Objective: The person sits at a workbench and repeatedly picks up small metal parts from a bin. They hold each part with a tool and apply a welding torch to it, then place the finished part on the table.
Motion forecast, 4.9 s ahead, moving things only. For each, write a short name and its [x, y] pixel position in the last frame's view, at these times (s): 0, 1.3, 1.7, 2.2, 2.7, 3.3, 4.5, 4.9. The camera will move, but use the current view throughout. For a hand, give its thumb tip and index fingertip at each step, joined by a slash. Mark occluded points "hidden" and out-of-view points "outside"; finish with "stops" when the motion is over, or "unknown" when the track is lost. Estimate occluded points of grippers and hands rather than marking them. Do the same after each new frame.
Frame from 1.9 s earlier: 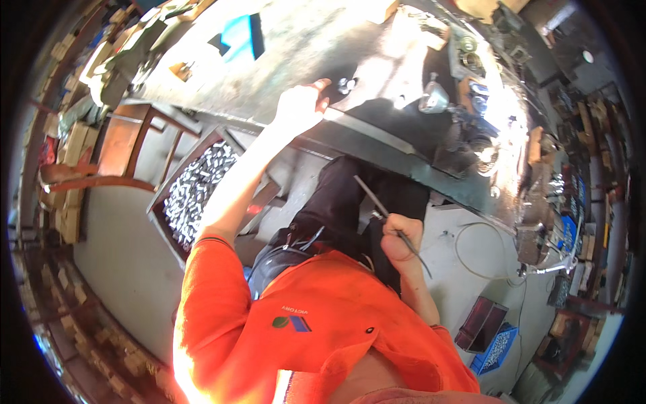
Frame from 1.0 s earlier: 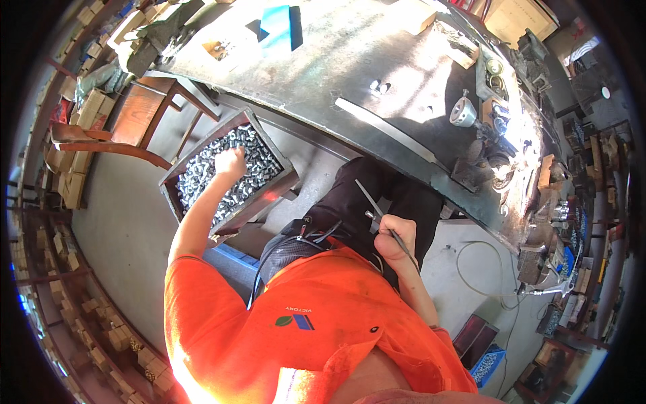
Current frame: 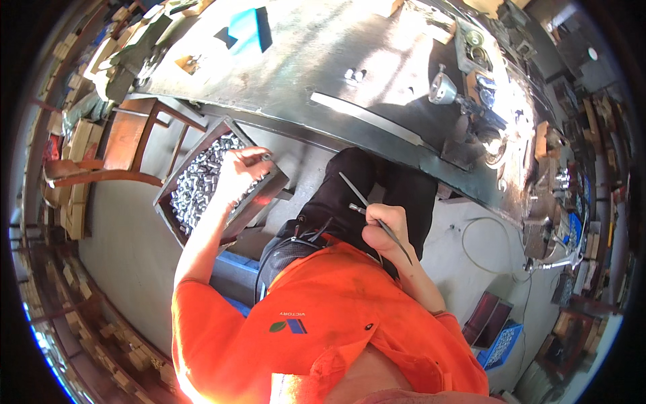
thin metal hand file: [378, 218] [393, 223] [387, 238] [386, 213] [399, 220] [406, 220] [398, 218] [387, 219]
short metal plug gauge: [357, 209] [370, 209] [363, 231] [366, 207] [382, 212] [390, 212] [381, 211] [368, 211]
small metal elbow fitting: [265, 158] [339, 186] [330, 183] [329, 172] [343, 154] hidden [351, 75] [351, 75]
small metal elbow fitting: hidden hidden hidden hidden hidden hidden [236, 141] [242, 127]
left hand: [268, 166]/[270, 157] [341, 194]/[345, 184] [333, 191]/[336, 179] [333, 176]/[336, 166] [334, 146]/[349, 148] [370, 92]/[369, 86] [237, 143]/[231, 140] [234, 134]/[233, 119]
right hand: [371, 229]/[381, 225] [383, 231]/[394, 228] [380, 252]/[394, 247] [381, 224]/[390, 223] [396, 232]/[406, 232] [397, 231]/[406, 233] [391, 231]/[400, 230] [383, 231]/[392, 229]

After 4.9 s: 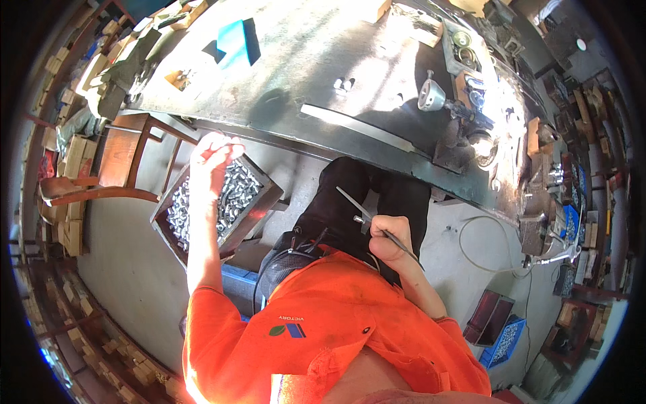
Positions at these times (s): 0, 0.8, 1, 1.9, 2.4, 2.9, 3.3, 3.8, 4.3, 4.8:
thin metal hand file: [381, 227] [389, 224] [387, 225] [377, 227] [377, 223] [383, 216] [396, 219] [397, 238] [390, 232] [554, 295]
short metal plug gauge: [361, 220] [367, 213] [365, 213] [363, 214] [364, 212] [365, 211] [374, 213] [379, 236] [368, 220] [551, 281]
small metal elbow fitting: [232, 143] [346, 198] [349, 206] [356, 210] [360, 209] [358, 205] [359, 204] [334, 192] [351, 195] [307, 89]
left hand: [224, 151]/[223, 136] [339, 208]/[344, 193] [345, 214]/[350, 201] [358, 205]/[352, 216] [361, 201]/[359, 209] [359, 206]/[360, 206] [359, 210]/[364, 203] [335, 196]/[339, 185] [346, 198]/[354, 189] [311, 91]/[306, 89]
right hand: [378, 239]/[387, 237] [381, 233]/[392, 231] [379, 232]/[389, 230] [369, 229]/[378, 230] [368, 225]/[377, 228] [369, 219]/[377, 225] [385, 224]/[396, 231] [392, 248]/[403, 250] [377, 238]/[386, 237] [557, 285]/[550, 291]

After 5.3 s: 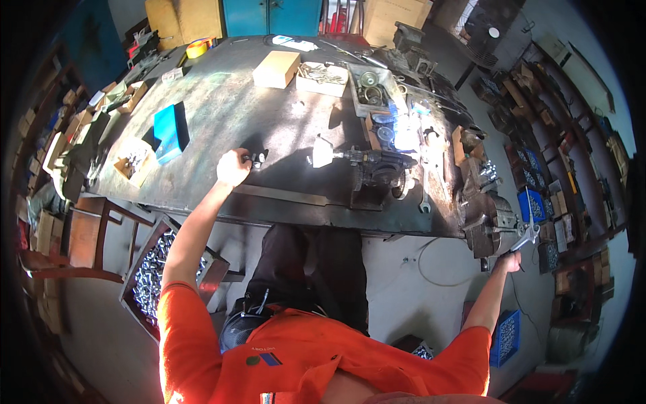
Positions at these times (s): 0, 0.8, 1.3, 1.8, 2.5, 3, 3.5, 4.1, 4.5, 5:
thin metal hand file: [484, 286] [385, 280] [356, 286] [355, 283] [308, 276] [303, 275] [326, 285] [320, 290] [313, 273] [347, 267]
short metal plug gauge: [477, 275] [379, 272] [347, 280] [343, 277] [284, 266] [288, 270] [306, 276] [299, 286] [291, 265] [331, 262]
metal air gun with hose: [526, 238] [331, 299] [287, 300] stops
small metal elbow fitting: [246, 158] [260, 151] stops
small metal elbow fitting: hidden hidden [183, 236] [172, 232] [267, 261] [279, 268] [268, 247] [268, 251] [278, 249] [293, 195]
left hand: [247, 163]/[248, 154] [205, 178]/[200, 173] [186, 241]/[183, 234] [178, 233]/[178, 230] [265, 269]/[270, 257] [278, 265]/[281, 267] [270, 256]/[270, 246] [268, 254]/[271, 244] [278, 252]/[281, 240] [282, 163]/[284, 154]
right hand: [517, 251]/[513, 251] [382, 282]/[383, 291] [351, 288]/[357, 296] [349, 286]/[356, 294] [301, 283]/[310, 280] [300, 284]/[308, 283] [316, 293]/[329, 292] [317, 300]/[327, 298] [306, 277]/[316, 277] [339, 274]/[348, 280]

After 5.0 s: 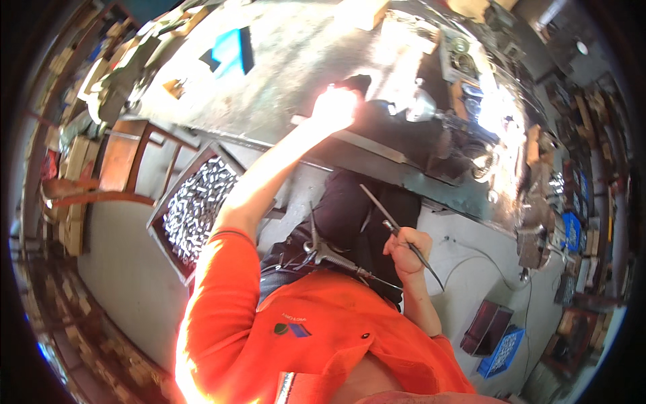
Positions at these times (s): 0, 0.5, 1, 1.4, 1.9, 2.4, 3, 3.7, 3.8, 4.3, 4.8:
thin metal hand file: [405, 236] [391, 239] [388, 239] [386, 240] [373, 242] [369, 245] [389, 260] [377, 241] [407, 239] [406, 241] [395, 242]
short metal plug gauge: [390, 226] [376, 231] [373, 231] [371, 231] [352, 230] [353, 234] [366, 252] [358, 229] [390, 229] [393, 232] [380, 234]
small metal elbow fitting: [362, 143] [382, 101] stops
small metal elbow fitting: hidden hidden [206, 169] [204, 169] [330, 219] [345, 230] [326, 201] [346, 207] [347, 168] [354, 107] [364, 106]
left hand: [353, 106]/[356, 98] [199, 170]/[198, 162] [209, 172]/[200, 171] [208, 170]/[199, 172] [329, 228]/[331, 215] [344, 236]/[352, 224] [326, 204]/[330, 195] [344, 212]/[348, 202] [346, 174]/[348, 164] [346, 122]/[350, 106] [197, 181]/[191, 174]
right hand: [395, 241]/[403, 251] [384, 243]/[391, 253] [382, 242]/[388, 253] [380, 243]/[385, 253] [366, 249]/[375, 250] [359, 253]/[371, 251] [382, 265]/[394, 268] [370, 246]/[381, 248] [400, 241]/[405, 252] [398, 246]/[406, 255] [388, 252]/[395, 259]

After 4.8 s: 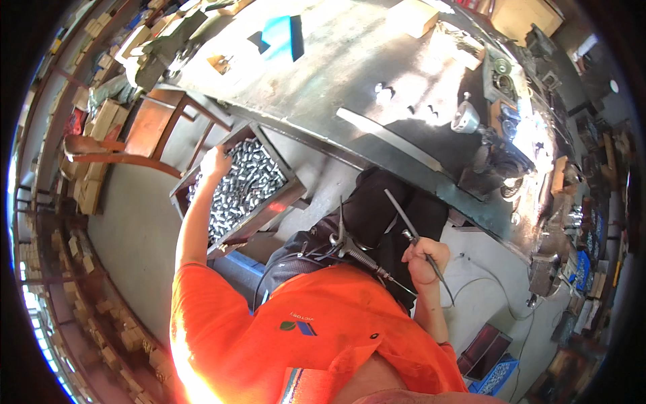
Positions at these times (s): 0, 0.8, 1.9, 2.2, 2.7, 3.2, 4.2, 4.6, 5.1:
thin metal hand file: [422, 246] [406, 252] [402, 244] [414, 260] [404, 243] [434, 239] [412, 237] [405, 239] [409, 231]
short metal plug gauge: [409, 236] [390, 236] [387, 231] [396, 249] [383, 226] [420, 225] [394, 222] [392, 226] [397, 220]
small metal elbow fitting: [226, 151] [293, 142] [377, 222] [359, 192] [378, 217] [399, 114] [415, 115] stops
small metal elbow fitting: hidden hidden hidden hidden hidden hidden [367, 174] [391, 221] [395, 218]
left hand: [229, 158]/[224, 150] [296, 142]/[296, 135] [374, 222]/[382, 218] [359, 198]/[363, 188] [374, 220]/[384, 209] [400, 123]/[397, 110] [365, 180]/[370, 172] [393, 213]/[396, 223] [387, 218]/[395, 213]
right hand: [414, 255]/[420, 263] [395, 258]/[408, 261] [390, 247]/[401, 251] [406, 267]/[420, 272] [394, 245]/[401, 248] [424, 242]/[431, 252] [400, 242]/[409, 246] [396, 241]/[407, 248] [398, 235]/[404, 243]

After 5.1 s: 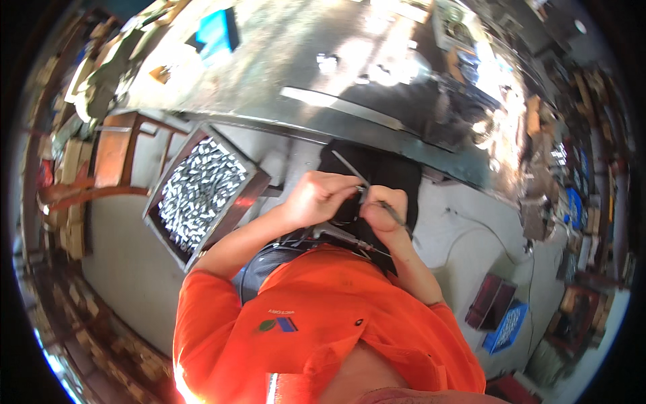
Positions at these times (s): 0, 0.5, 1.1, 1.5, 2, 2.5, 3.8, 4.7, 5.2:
thin metal hand file: [378, 199] [386, 198] [380, 201] [366, 205] [369, 207] [362, 210] [400, 207] [389, 211] [383, 213]
short metal plug gauge: [363, 190] [369, 191] [363, 195] [345, 197] [346, 196] [343, 199] [382, 196] [370, 202] [364, 205]
small metal elbow fitting: [359, 188] [210, 153] hidden hidden hidden hidden hidden hidden hidden
small metal elbow fitting: hidden hidden [214, 146] [261, 165] [325, 188] [334, 195] [336, 111] hidden hidden
left hand: [351, 190]/[358, 183] [215, 152]/[217, 147] [214, 148]/[209, 142] [259, 171]/[264, 157] [319, 183]/[332, 189] [332, 200]/[340, 191] [335, 114]/[337, 106] [205, 154]/[202, 148] [212, 149]/[208, 143]
right hand: [368, 205]/[376, 212] [380, 205]/[386, 213] [372, 206]/[378, 216] [358, 215]/[369, 218] [360, 216]/[372, 214] [353, 217]/[364, 218] [392, 213]/[396, 222] unknown

